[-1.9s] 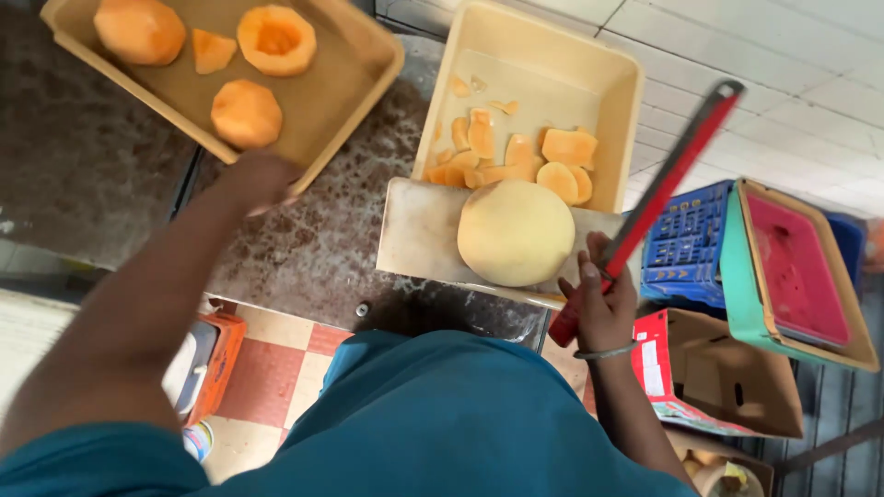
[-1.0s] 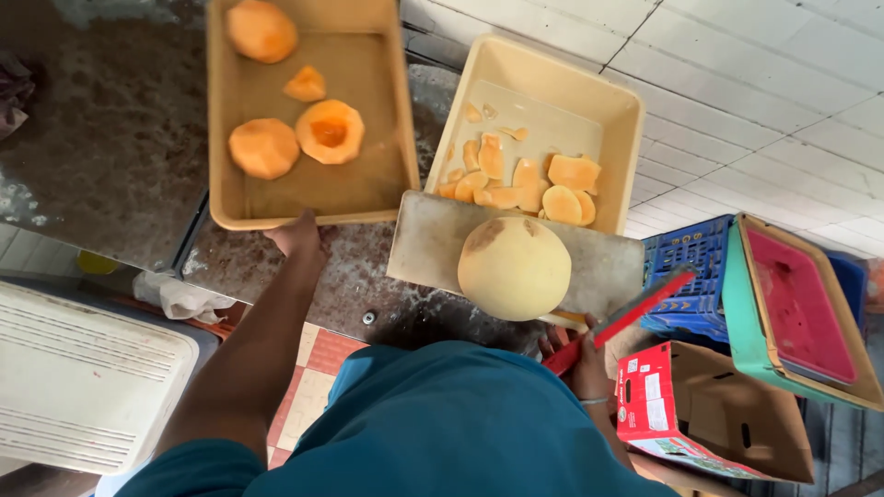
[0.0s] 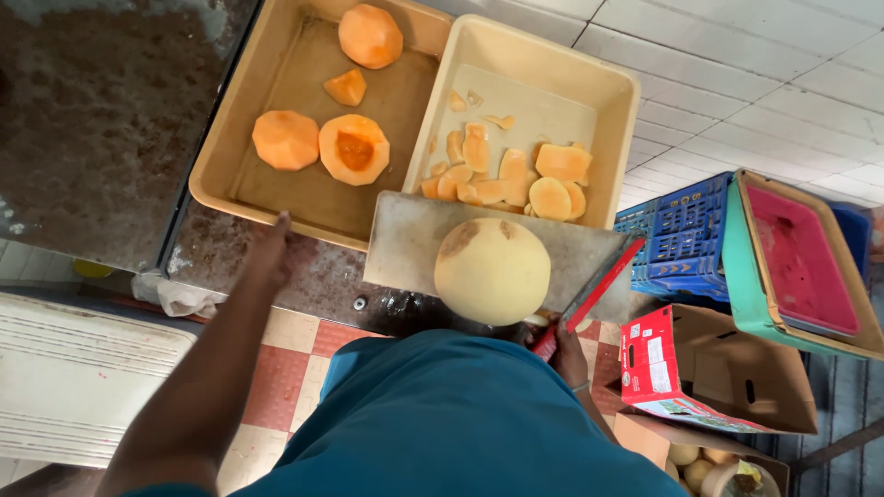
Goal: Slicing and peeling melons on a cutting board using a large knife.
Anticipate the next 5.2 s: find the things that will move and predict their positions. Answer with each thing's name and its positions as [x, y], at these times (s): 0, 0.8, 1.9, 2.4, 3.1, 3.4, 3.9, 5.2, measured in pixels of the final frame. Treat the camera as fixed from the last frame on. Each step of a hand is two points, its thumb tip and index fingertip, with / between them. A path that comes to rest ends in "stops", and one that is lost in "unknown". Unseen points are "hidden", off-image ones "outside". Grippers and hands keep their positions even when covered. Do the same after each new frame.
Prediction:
long red knife: [591, 294] [594, 307] [591, 266] [561, 243] [532, 318] [523, 323] hidden [572, 250]
whole melon: [492, 271] [492, 271] [494, 267] [506, 279] [505, 275] [497, 268] [416, 272] [426, 271]
left hand: [294, 222]/[303, 227] [379, 289]/[360, 274] [493, 315]/[521, 219] [519, 336]/[530, 235] [526, 324]/[532, 228] [511, 314]/[515, 218] [405, 337]/[389, 233] [400, 241]/[396, 220]
right hand: [563, 322]/[549, 320] [569, 350]/[551, 345] [592, 340]/[594, 315] [551, 332]/[564, 318] [531, 371]/[542, 355] [518, 360]/[529, 354] [661, 393]/[659, 366] [544, 312]/[528, 297]

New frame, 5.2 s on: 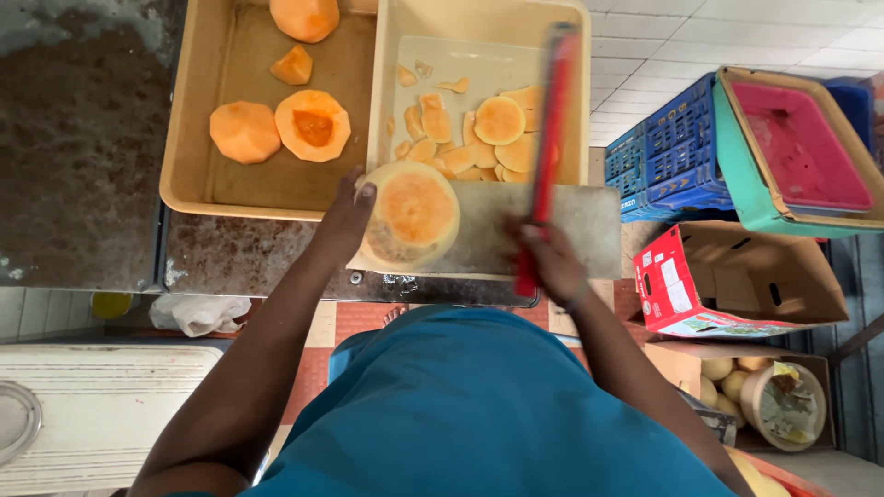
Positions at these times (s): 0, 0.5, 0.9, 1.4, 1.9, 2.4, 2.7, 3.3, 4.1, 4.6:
long red knife: [546, 159] [567, 144] [536, 160] [500, 175] [522, 209] [522, 247] [537, 259] [459, 129] [511, 202] [514, 249]
whole melon: [406, 214] [467, 193] [473, 195] [475, 191] [479, 188] [479, 185] [478, 190] [472, 185] [468, 183] [465, 183]
left hand: [367, 182]/[363, 168] [450, 154]/[439, 141] [507, 216]/[469, 122] [501, 236]/[460, 139] [500, 233]/[463, 137] [501, 229]/[462, 138] [496, 229]/[465, 136] [490, 238]/[453, 135] [489, 231]/[456, 133] [494, 232]/[456, 136]
right hand: [529, 228]/[513, 219] [536, 196]/[520, 202] [547, 241]/[557, 224] [536, 257]/[546, 245] [538, 260]/[546, 248] [528, 295]/[530, 291] [560, 327]/[558, 317] [515, 224]/[517, 209] [526, 265]/[532, 253] [525, 303]/[521, 302]

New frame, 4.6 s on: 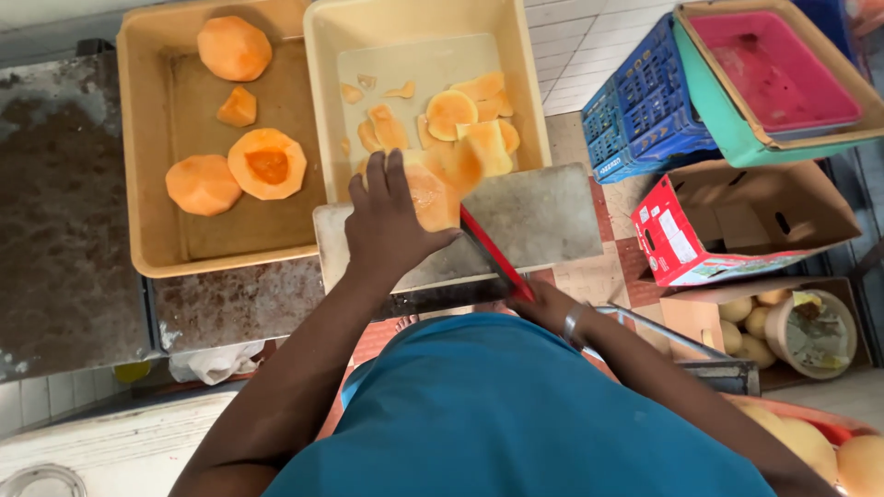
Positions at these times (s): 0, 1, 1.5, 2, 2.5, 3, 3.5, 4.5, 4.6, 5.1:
long red knife: [488, 246] [438, 199] [460, 202] [484, 258] [431, 171] [431, 181] [456, 192] [487, 176] [428, 167] [428, 180]
left hand: [454, 239]/[392, 153] [441, 245]/[381, 161] [439, 243]/[380, 159] [438, 246]/[381, 165] [439, 245]/[383, 152] [440, 233]/[379, 157] [438, 232]/[377, 156] [409, 250]/[406, 147] [430, 241]/[379, 143] [433, 226]/[370, 152]
right hand: [508, 299]/[506, 297] [499, 269]/[503, 258] [488, 271]/[491, 259] [509, 317]/[510, 320] [494, 245]/[496, 226] [483, 251]/[489, 243] [480, 259]/[486, 257] [520, 251]/[524, 235] [488, 241]/[492, 224] [489, 242]/[494, 235]

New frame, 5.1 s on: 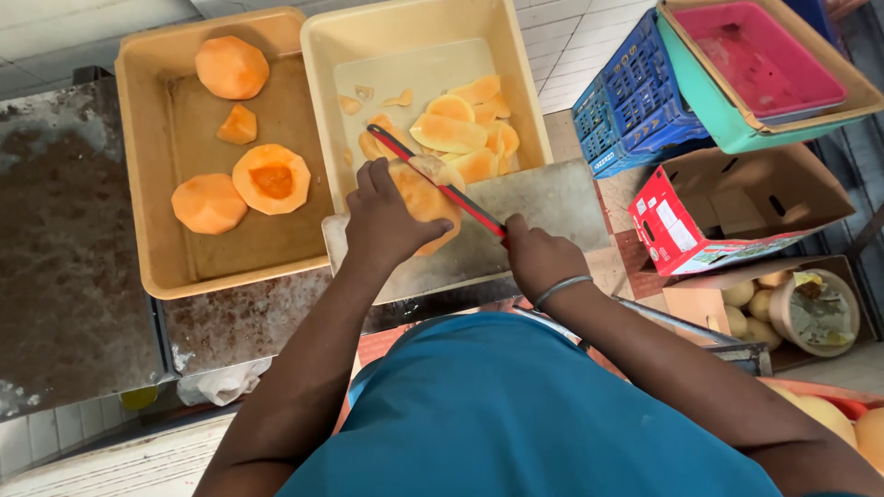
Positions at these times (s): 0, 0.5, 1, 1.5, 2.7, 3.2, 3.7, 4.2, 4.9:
long red knife: [439, 182] [467, 192] [497, 245] [552, 197] [459, 190] [487, 248] [544, 207] [402, 145] [469, 202]
left hand: [447, 228]/[381, 159] [445, 225]/[380, 158] [445, 226]/[386, 155] [402, 237]/[419, 151] [439, 224]/[371, 153] [439, 224]/[372, 151] [410, 244]/[430, 145] [450, 229]/[387, 143] [445, 228]/[387, 143]
right hand: [505, 239]/[509, 232] [505, 249]/[509, 238] [507, 286]/[508, 291] [574, 275]/[578, 260] [497, 256]/[499, 250] [495, 280]/[494, 284] [566, 283]/[567, 271] [471, 220]/[475, 211] [498, 266]/[501, 257]

